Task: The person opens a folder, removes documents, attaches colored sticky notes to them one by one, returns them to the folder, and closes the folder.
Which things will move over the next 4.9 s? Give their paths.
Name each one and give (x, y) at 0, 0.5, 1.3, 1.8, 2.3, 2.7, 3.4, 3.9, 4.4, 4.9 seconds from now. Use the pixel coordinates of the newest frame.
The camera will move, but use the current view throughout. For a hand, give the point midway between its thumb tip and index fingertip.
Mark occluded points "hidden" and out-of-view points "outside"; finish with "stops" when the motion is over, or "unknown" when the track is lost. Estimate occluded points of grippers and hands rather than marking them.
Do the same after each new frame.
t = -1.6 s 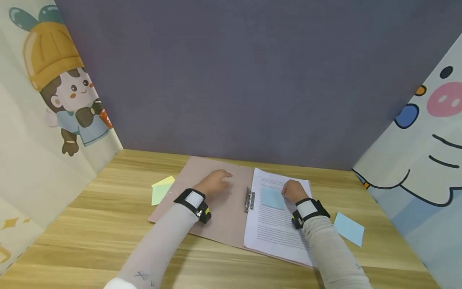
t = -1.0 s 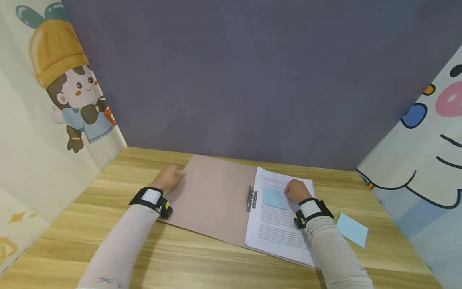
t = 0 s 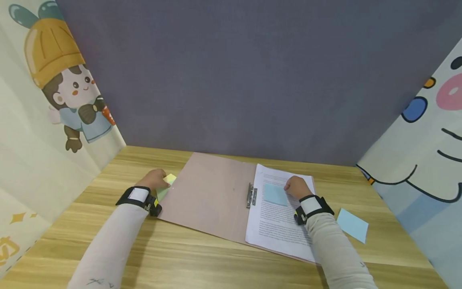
yellow sticky note pad: (170, 179) (165, 181) (165, 166) (192, 164) (221, 177) (234, 181) (242, 183) (243, 181) (245, 179) (243, 196)
left hand: (167, 183) (160, 183) (159, 159) (189, 158) (219, 172) (227, 176) (235, 182) (234, 176) (245, 184) (253, 193)
right hand: (290, 193) (290, 193) (289, 192) (286, 191) (274, 193) (260, 195) (254, 195) (257, 194) (254, 193) (252, 193)

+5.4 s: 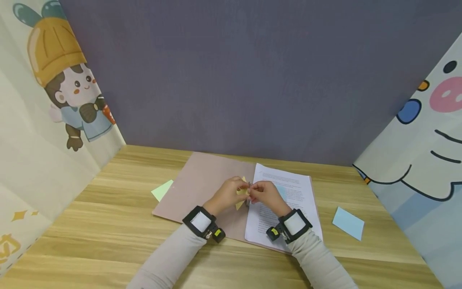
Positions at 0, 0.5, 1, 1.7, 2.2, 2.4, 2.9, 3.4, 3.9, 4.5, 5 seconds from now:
yellow sticky note pad: (243, 193) (242, 193) (242, 192) (242, 191) (243, 193) (245, 191) (246, 188) (250, 192) (254, 195) (260, 195) (267, 194)
single yellow sticky note: hidden hidden hidden hidden hidden (246, 184) (244, 180) (236, 187) (237, 189) (241, 188) (244, 185)
left hand: (252, 194) (250, 194) (247, 194) (244, 191) (245, 191) (245, 191) (240, 185) (234, 180) stops
right hand: (251, 193) (249, 194) (247, 196) (248, 196) (248, 193) (249, 194) (254, 196) (264, 196) (270, 197) (277, 198) (284, 200)

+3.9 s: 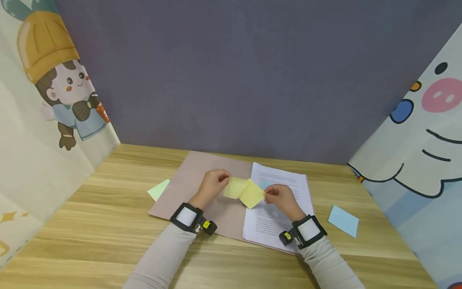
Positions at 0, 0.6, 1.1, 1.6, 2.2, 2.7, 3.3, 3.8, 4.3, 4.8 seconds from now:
yellow sticky note pad: (252, 194) (257, 194) (264, 193) (273, 192) (293, 194) (319, 198) (338, 211) (340, 220) stops
right hand: (267, 196) (274, 197) (281, 199) (292, 199) (313, 201) (339, 208) (360, 225) (363, 235) (366, 235) (356, 227)

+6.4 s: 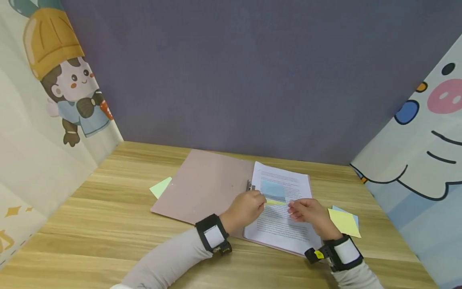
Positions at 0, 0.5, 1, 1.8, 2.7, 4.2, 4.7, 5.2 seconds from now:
single yellow sticky note: (275, 202) (281, 211) (283, 220) (283, 219) (283, 219) (278, 223) stops
left hand: (267, 205) (273, 214) (282, 221) (276, 222) (273, 226) (273, 227) (275, 225) (276, 222)
right hand: (293, 207) (292, 210) (295, 211) (294, 213) (293, 212) (279, 217) (280, 218) unknown

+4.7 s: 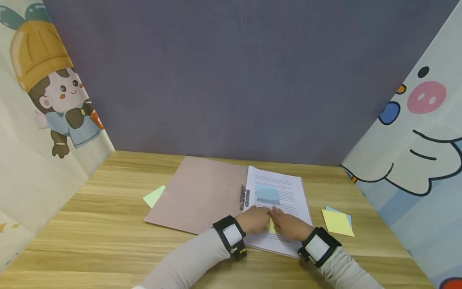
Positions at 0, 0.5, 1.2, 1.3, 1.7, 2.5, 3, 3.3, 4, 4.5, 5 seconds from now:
single yellow sticky note: (272, 226) (272, 225) (274, 222) (274, 222) (275, 222) (276, 222) (276, 222) (276, 222) (275, 216) (273, 210) hidden
printed white paper sheet: (276, 207) (276, 207) (276, 207) (276, 207) (276, 207) (276, 207) (276, 207) (277, 207) (279, 200) (278, 195) (270, 182)
left hand: (271, 228) (271, 225) (269, 225) (268, 226) (266, 231) (270, 236) (271, 243) (270, 245) (272, 228) (265, 222) (252, 217)

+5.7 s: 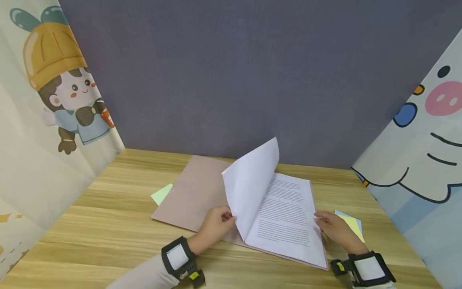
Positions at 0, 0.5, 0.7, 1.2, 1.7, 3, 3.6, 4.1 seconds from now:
printed white paper sheet: (250, 186) (238, 186) (236, 186) (236, 186) (239, 184) (237, 192) stops
left hand: (237, 222) (233, 227) (231, 226) (222, 217) (220, 211) (211, 213) (190, 201) (162, 186)
right hand: (320, 220) (319, 220) (319, 220) (319, 219) (320, 219) (313, 235) stops

